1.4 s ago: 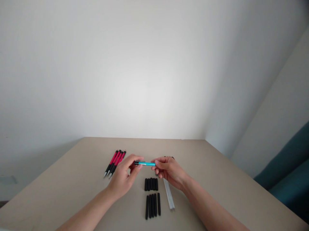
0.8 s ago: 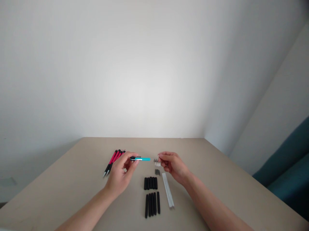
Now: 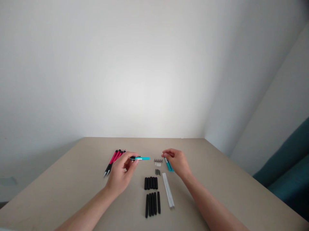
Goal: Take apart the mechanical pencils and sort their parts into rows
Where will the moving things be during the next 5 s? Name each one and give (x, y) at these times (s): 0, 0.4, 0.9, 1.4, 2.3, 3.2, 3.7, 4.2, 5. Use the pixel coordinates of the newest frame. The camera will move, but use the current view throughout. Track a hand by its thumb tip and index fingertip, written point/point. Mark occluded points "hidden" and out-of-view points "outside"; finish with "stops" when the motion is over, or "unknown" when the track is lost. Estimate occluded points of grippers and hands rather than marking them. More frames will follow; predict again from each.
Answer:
teal pencil barrel: (140, 158) (140, 158) (140, 158) (140, 158) (140, 159) (141, 161) (141, 162) (145, 167) (180, 163)
small white plastic part: (163, 155) (163, 155) (162, 160) (161, 164) (161, 164) (161, 164) hidden hidden (161, 164)
left hand: (136, 162)/(137, 158) (136, 162)/(137, 157) (137, 162)/(137, 157) (137, 162)/(137, 158) (137, 163)/(138, 159) (138, 164)/(139, 160) (138, 165)/(139, 161) (143, 170)/(144, 166) (140, 167)/(142, 159)
right hand: (164, 154)/(162, 153) (164, 156)/(162, 154) (166, 162)/(160, 160) (166, 165)/(158, 162) (165, 164)/(159, 161) (164, 163)/(159, 161) (161, 160)/(156, 156) (150, 169)/(148, 168) (179, 159)/(182, 159)

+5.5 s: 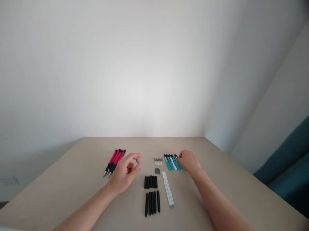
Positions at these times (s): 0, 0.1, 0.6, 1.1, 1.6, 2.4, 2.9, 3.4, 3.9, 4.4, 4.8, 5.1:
pink mechanical pencil: (118, 162) (118, 162) (118, 162) (121, 158) (132, 158) (148, 161) (149, 160) (150, 158) (150, 157) (135, 164) (140, 170) (141, 170)
left hand: (140, 165)/(142, 158) (140, 165)/(142, 157) (141, 165)/(144, 159) (121, 159)/(118, 160) (129, 159)/(130, 160) (141, 163)/(137, 168) (140, 160)/(133, 171) (140, 162)/(138, 166) (138, 157)/(137, 168) (141, 163)/(144, 160) (145, 172)/(147, 170) (146, 171)/(147, 173)
right hand: (180, 159)/(180, 159) (180, 159)/(180, 159) (181, 159)/(179, 159) (175, 152)/(173, 154) (164, 152)/(162, 151) (158, 155)/(159, 164) (159, 155)/(156, 159) (161, 153)/(159, 159) (159, 155)/(157, 158) (154, 162)/(151, 163) (152, 165)/(156, 176) (153, 166)/(154, 173)

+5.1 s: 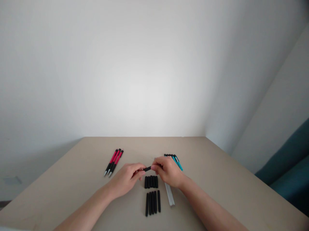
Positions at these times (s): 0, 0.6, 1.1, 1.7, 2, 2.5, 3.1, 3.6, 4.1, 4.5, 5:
pink mechanical pencil: (140, 171) (140, 171) (139, 170) (136, 167) stops
silver cone tip: hidden hidden hidden (161, 154) (163, 153) (161, 154) (151, 159) (151, 160) (152, 159) hidden hidden
left hand: (145, 171)/(147, 174) (145, 169)/(149, 171) (144, 168)/(147, 172) (143, 166)/(140, 175) (143, 166)/(140, 175) (142, 165)/(139, 174) stops
right hand: (153, 166)/(154, 173) (153, 164)/(155, 169) (155, 163)/(156, 166) (162, 155)/(159, 154) (165, 154)/(162, 154) (163, 154)/(160, 155) (154, 158)/(150, 160) (154, 161)/(150, 163) (159, 162)/(151, 165) (158, 162)/(151, 163) (159, 161)/(151, 162)

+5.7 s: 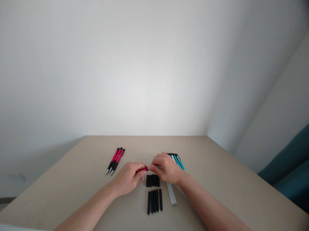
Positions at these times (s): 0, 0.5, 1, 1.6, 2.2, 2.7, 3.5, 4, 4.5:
pink mechanical pencil: (142, 169) (142, 169) (142, 169) (136, 164) (136, 163) (137, 160) (138, 169) (139, 171) (140, 171)
black rubber grip: hidden hidden (154, 163) (156, 160) (149, 164) (148, 163) (140, 179) (143, 182) (146, 182)
left hand: (145, 170)/(143, 180) (145, 169)/(141, 181) (145, 169)/(140, 180) (144, 167)/(141, 168) (144, 162)/(143, 171) (144, 159)/(144, 167) (145, 169)/(139, 174) (144, 173)/(141, 180) (145, 172)/(144, 180)
right hand: (149, 167)/(155, 172) (148, 169)/(151, 170) (149, 168)/(151, 168) (155, 162)/(154, 161) (153, 167)/(149, 161) (151, 167)/(148, 165) (152, 166)/(151, 169) (153, 164)/(152, 167) (156, 160)/(155, 164)

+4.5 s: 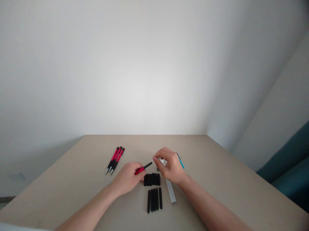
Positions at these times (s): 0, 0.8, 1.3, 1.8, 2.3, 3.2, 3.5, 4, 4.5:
small metal spring: (154, 158) (158, 165) (158, 168) hidden hidden hidden hidden hidden hidden
right hand: (156, 159)/(155, 162) (160, 163)/(161, 170) (160, 165)/(160, 173) (160, 166)/(160, 173) (160, 166)/(160, 174) (150, 166)/(157, 177) (150, 167)/(158, 176) (151, 170)/(153, 176) (152, 165)/(154, 170)

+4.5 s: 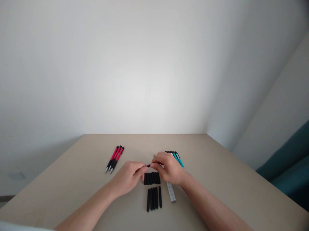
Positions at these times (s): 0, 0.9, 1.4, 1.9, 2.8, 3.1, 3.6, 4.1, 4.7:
pink mechanical pencil: (142, 168) (141, 168) (141, 167) (140, 168) (138, 168) (138, 167) (138, 167) (132, 161) (134, 162)
black plastic inner tube: hidden hidden hidden hidden (152, 161) (154, 158) (154, 159) (155, 156) (151, 159)
left hand: (147, 166)/(143, 180) (148, 167)/(144, 176) (148, 167)/(145, 175) (147, 167)/(146, 173) (146, 166)/(147, 169) (144, 163)/(144, 173) (145, 165)/(145, 172) (140, 156)/(139, 164) (142, 158)/(144, 165)
right hand: (152, 164)/(154, 169) (151, 165)/(152, 168) (151, 164)/(155, 171) (152, 164)/(153, 167) (155, 162)/(154, 163) (156, 158)/(154, 160) (156, 157)/(155, 161) (157, 156)/(156, 157) (154, 161)/(153, 160)

